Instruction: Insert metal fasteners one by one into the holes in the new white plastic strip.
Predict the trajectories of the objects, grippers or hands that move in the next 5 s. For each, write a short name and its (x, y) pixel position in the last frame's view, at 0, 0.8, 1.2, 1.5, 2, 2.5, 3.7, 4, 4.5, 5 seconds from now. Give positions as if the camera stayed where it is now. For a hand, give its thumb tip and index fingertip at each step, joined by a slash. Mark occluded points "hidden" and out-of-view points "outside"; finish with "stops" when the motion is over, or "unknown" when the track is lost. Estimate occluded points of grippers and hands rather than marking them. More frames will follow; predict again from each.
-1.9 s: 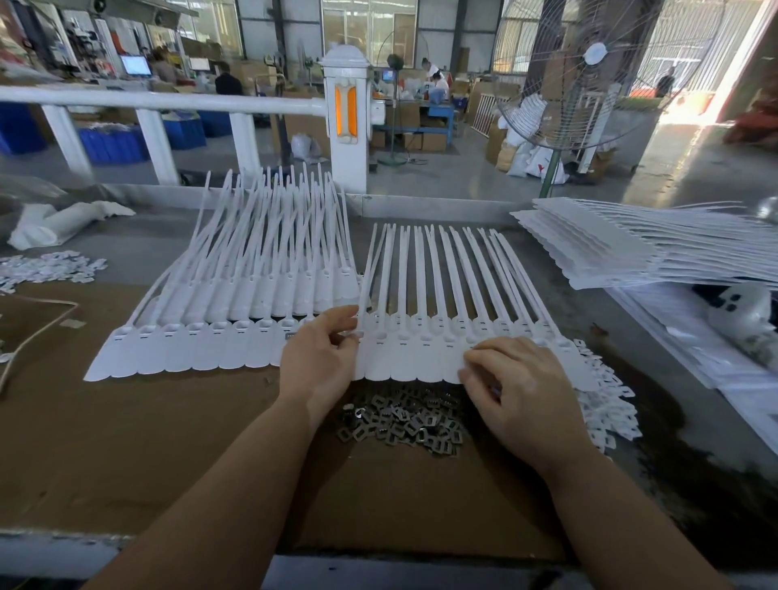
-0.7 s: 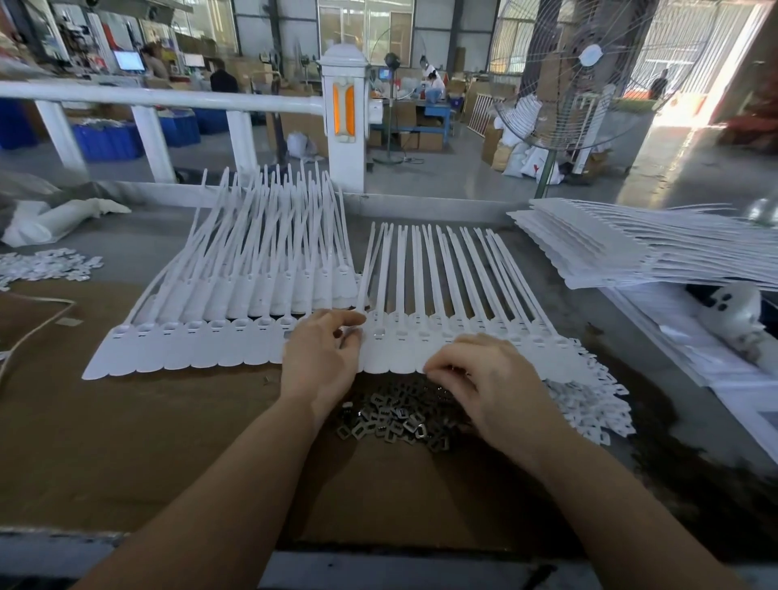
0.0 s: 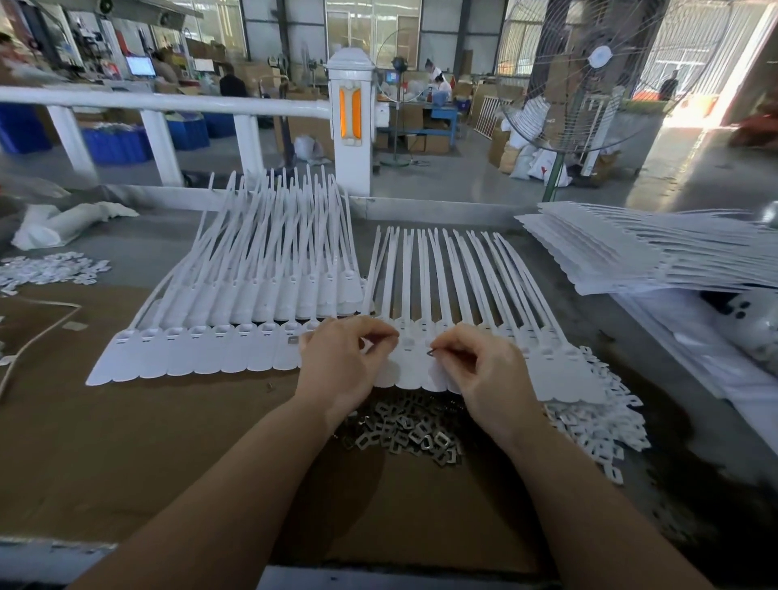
small metal fastener: (432, 353) (408, 346) (364, 333) (363, 335) (361, 340) (359, 344) stops
left hand: (399, 331)/(406, 331) (402, 333)/(409, 339) (356, 327)/(355, 326) (347, 340)/(345, 340) (353, 348)/(353, 350) (337, 341)/(350, 341) (366, 341)/(357, 330) (376, 360)/(376, 357) (405, 411)/(415, 402) (411, 424)/(423, 415)

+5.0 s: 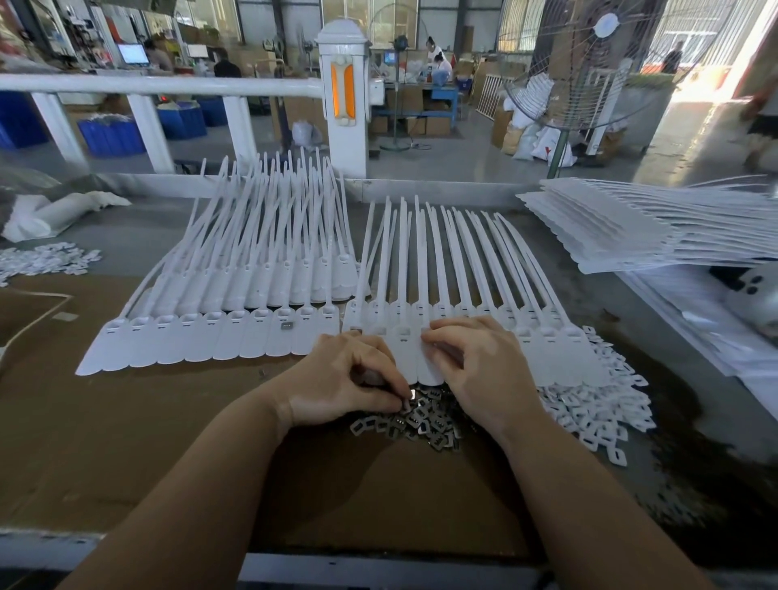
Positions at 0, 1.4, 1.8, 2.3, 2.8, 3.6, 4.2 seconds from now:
small metal fastener: (406, 403) (376, 347) (377, 351) (377, 353) (378, 351) (382, 355) (382, 356)
left hand: (408, 408)/(421, 398) (372, 343)/(378, 345) (376, 347)/(380, 345) (374, 347)/(380, 345) (376, 346)/(378, 345) stops

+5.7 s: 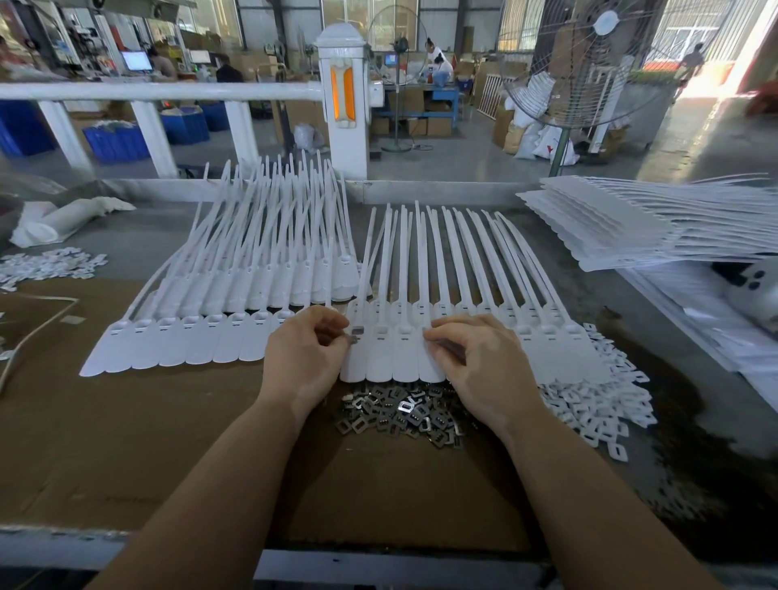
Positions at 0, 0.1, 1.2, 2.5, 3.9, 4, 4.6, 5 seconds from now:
small metal fastener: (346, 332) (348, 332) (379, 324) (381, 330) (381, 330) (381, 330) hidden hidden
small metal fastener: hidden hidden hidden hidden (412, 398) (410, 395) (397, 339) (395, 325)
left hand: (346, 330)/(350, 322) (346, 329)/(349, 321) (377, 314)/(378, 305) (364, 319)/(378, 317) (418, 400)/(421, 397) (416, 387)/(418, 392) (400, 328)/(398, 335) (390, 316)/(394, 325)

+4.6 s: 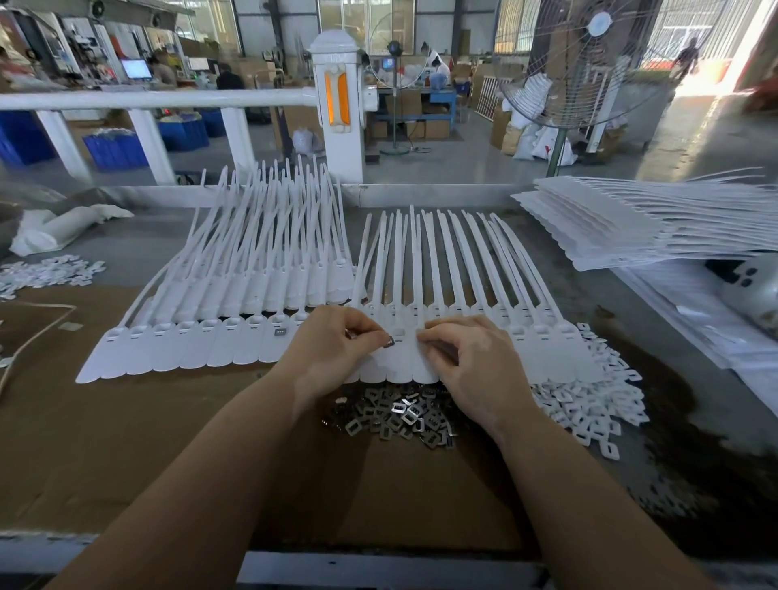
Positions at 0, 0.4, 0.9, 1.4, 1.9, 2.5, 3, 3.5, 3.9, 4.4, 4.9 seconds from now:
small metal fastener: (390, 342) (389, 328) (386, 321) (387, 325) (385, 310) (384, 309) (401, 325) (407, 335) (405, 332) (402, 333) (401, 326)
left hand: (394, 331)/(392, 338) (383, 319)/(387, 328) (385, 325)/(383, 319) (384, 327)/(384, 325) (382, 314)/(382, 312) (385, 316)/(394, 318) (398, 326)/(401, 328) (407, 345)/(403, 335) (401, 331)/(408, 328) (390, 326)/(392, 313) (397, 315)/(403, 314)

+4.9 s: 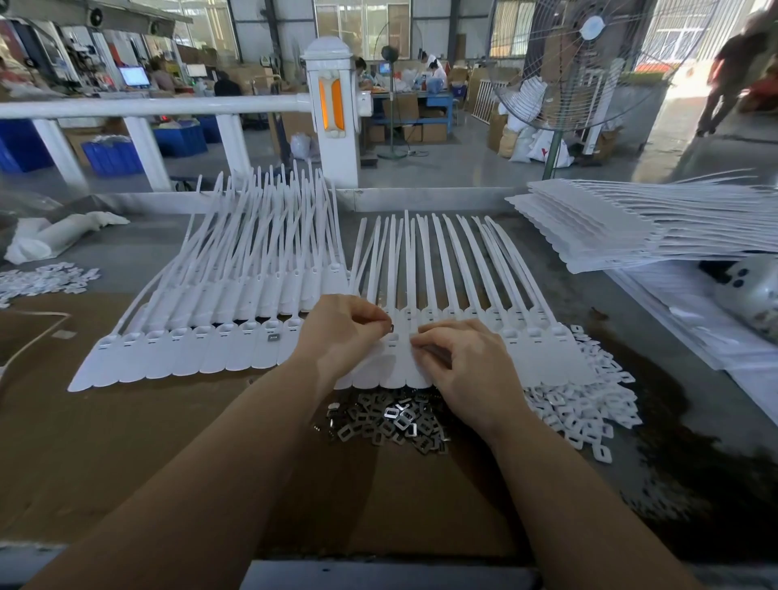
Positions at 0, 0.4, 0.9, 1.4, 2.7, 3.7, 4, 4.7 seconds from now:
small metal fastener: hidden hidden hidden hidden hidden (422, 381) (399, 331) (407, 329)
left hand: (388, 320)/(394, 319) (391, 320)/(392, 319) (384, 317)/(388, 317) (341, 321)/(349, 309) (429, 394)/(437, 393) (428, 371)/(427, 379) (401, 321)/(401, 328) (405, 311)/(410, 316)
right hand: (414, 341)/(409, 331) (416, 342)/(409, 331) (414, 343)/(409, 334) (412, 342)/(407, 332) (441, 342)/(417, 335) (465, 346)/(447, 338) (463, 345)/(445, 338) (460, 342)/(445, 338)

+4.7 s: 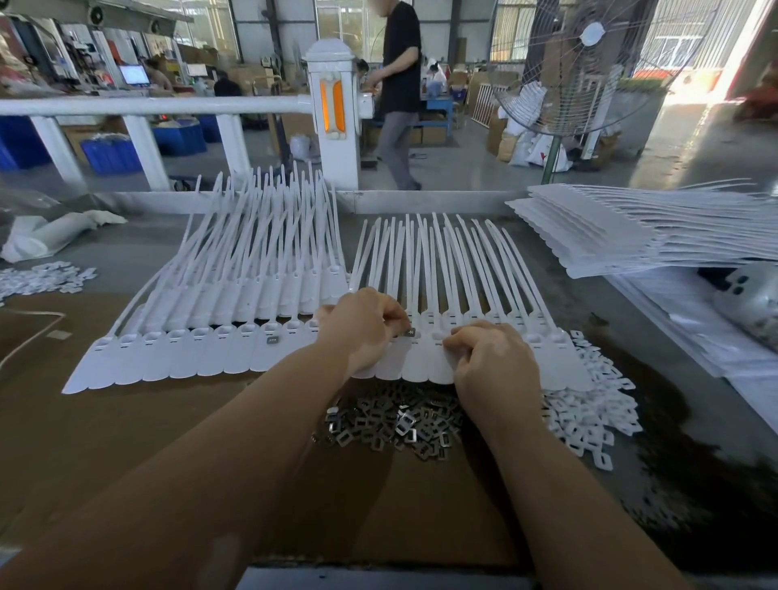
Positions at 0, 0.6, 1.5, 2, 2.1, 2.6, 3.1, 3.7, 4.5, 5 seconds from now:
left hand: (407, 314)/(413, 320) (414, 321)/(410, 325) (397, 317)/(421, 327) (437, 387)/(444, 387) (434, 396)/(443, 395) (434, 406)/(448, 403) (364, 321)/(368, 307) (387, 347)/(358, 309) stops
right hand: (463, 346)/(447, 342) (462, 346)/(447, 342) (462, 343)/(446, 340) (461, 342)/(447, 338) (461, 342)/(445, 337) (463, 341)/(447, 337) (462, 343)/(446, 338) (458, 348)/(447, 345) (386, 391)/(377, 387) (375, 397)/(366, 396)

